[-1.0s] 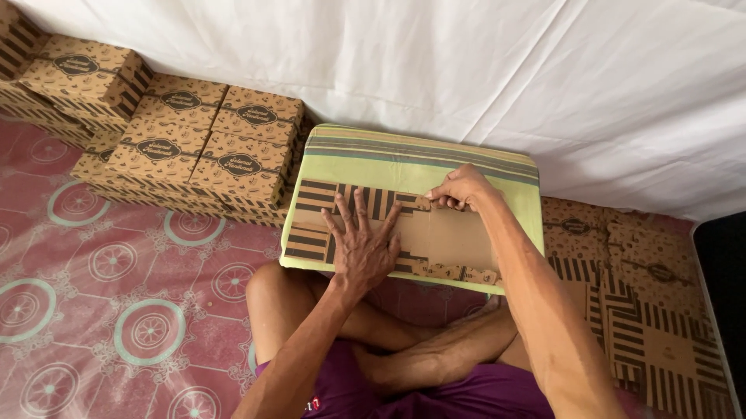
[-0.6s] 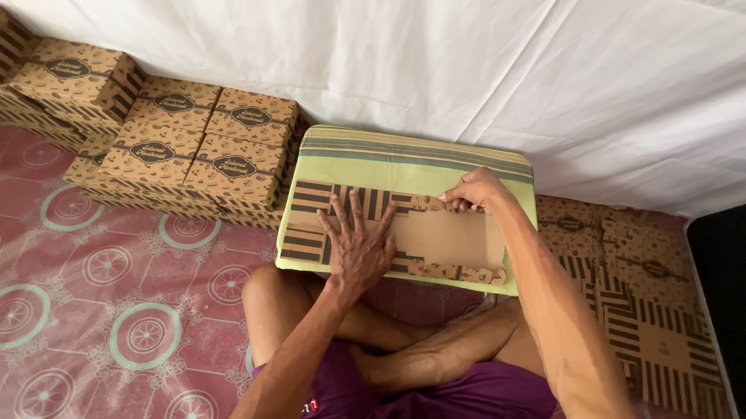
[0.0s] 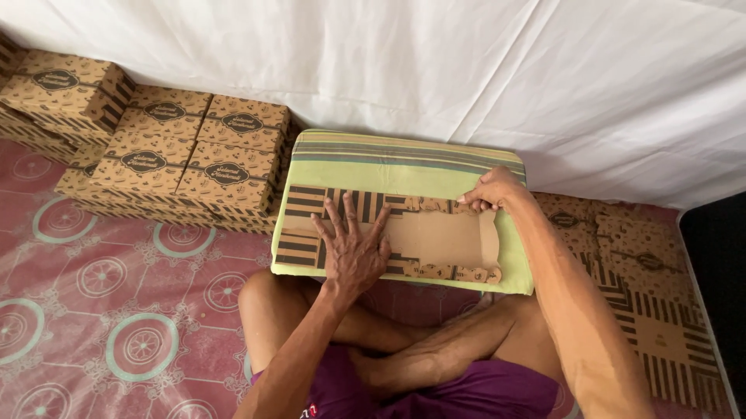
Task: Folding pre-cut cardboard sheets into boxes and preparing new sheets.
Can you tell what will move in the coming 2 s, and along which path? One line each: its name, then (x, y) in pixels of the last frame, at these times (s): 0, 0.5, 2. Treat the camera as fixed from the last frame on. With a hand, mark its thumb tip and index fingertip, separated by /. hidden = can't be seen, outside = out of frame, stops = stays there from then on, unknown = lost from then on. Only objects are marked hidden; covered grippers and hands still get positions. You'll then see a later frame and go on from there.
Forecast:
right hand: (462, 202)/(475, 201) (476, 203)/(491, 201) (487, 201)/(489, 194)

